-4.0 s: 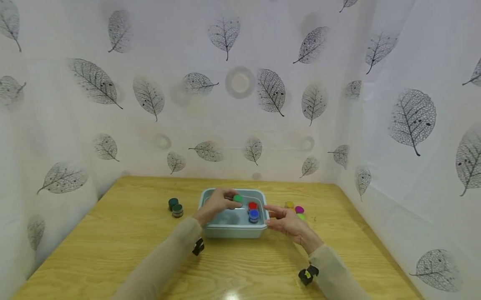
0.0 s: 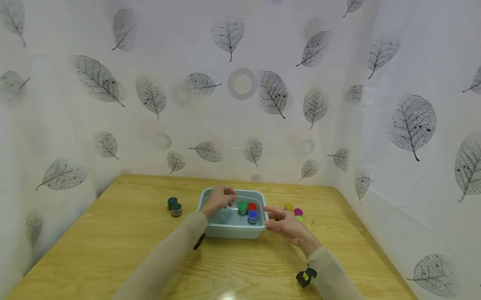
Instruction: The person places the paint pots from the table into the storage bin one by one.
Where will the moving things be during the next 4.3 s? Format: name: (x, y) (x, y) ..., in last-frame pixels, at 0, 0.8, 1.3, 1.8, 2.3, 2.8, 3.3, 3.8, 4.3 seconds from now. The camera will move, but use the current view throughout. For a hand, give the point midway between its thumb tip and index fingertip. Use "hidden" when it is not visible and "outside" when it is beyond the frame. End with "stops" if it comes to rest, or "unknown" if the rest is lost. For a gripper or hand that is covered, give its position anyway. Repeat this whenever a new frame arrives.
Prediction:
dark green paint pot with label: (177, 210) (177, 210) (177, 210) (177, 210) (177, 210) (178, 212) (179, 214) (179, 209) (185, 198)
left hand: (236, 197) (205, 186) (192, 197) (183, 204) (177, 207) (179, 210) (180, 214) (181, 209) (189, 197)

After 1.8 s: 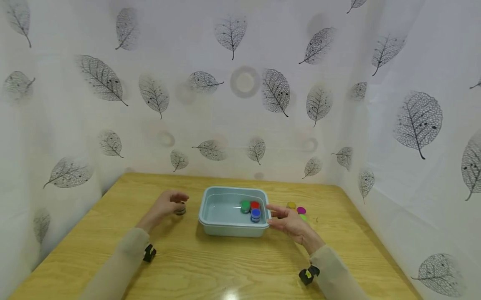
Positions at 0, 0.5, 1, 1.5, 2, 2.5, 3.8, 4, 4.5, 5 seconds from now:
dark green paint pot with label: (180, 209) (180, 208) (181, 211) (182, 212) (182, 208) (188, 197) (225, 196) (229, 198) (237, 202) (239, 206)
left hand: (186, 202) (180, 205) (182, 209) (184, 212) (184, 207) (192, 196) (229, 195) (233, 197) (240, 203) (243, 209)

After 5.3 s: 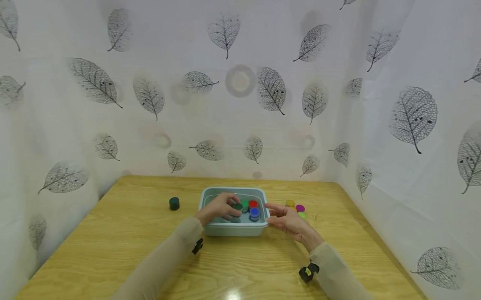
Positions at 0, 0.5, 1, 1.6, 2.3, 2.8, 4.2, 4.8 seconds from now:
dark green paint pot with label: (237, 208) (237, 212) (239, 214) (242, 215) stops
left hand: (241, 211) (241, 216) (241, 217) (239, 216) (241, 216) (238, 203) (193, 186) (175, 191)

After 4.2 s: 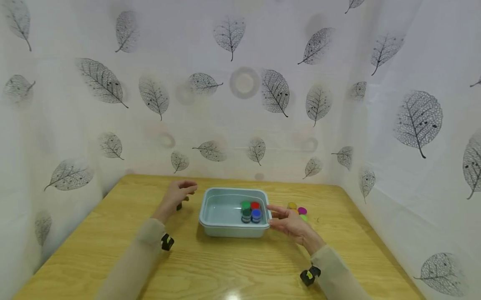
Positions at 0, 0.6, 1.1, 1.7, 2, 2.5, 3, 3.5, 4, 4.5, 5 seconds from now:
dark teal paint pot: (179, 206) (179, 206) (177, 203) (177, 204) (178, 201) (181, 193) (191, 188) (197, 185) (205, 187) (214, 188) (225, 191)
left hand: (196, 186) (178, 191) (177, 200) (178, 203) (180, 199) (183, 190) (193, 185) (199, 183) (208, 185) (218, 187) (229, 191)

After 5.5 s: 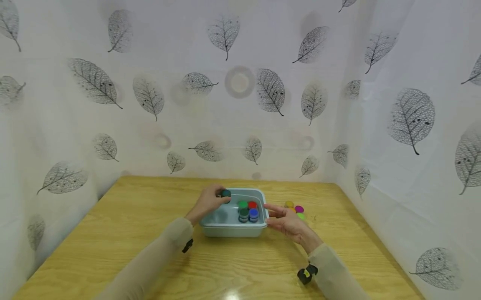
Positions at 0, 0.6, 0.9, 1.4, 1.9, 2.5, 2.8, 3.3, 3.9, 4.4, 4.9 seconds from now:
dark teal paint pot: (225, 196) (229, 198) (231, 199) (232, 209) stops
left hand: (229, 196) (232, 198) (234, 200) (234, 209) (232, 209) (232, 207) (231, 208) (231, 201) (225, 195) (214, 199) (207, 201)

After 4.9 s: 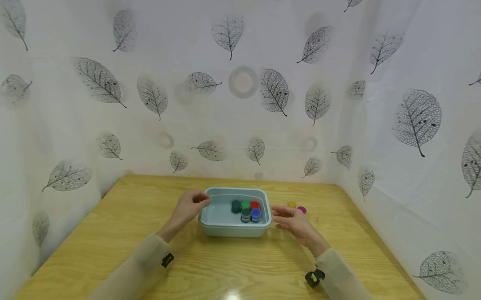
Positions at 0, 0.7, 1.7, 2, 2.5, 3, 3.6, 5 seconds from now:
lime green paint pot: (303, 218) (303, 218) (303, 218) (303, 218) (302, 221) (301, 221) (301, 223) (282, 208)
right hand: (272, 213) (282, 209) (299, 207) (300, 211) (302, 216) (301, 218) (301, 223) (280, 210)

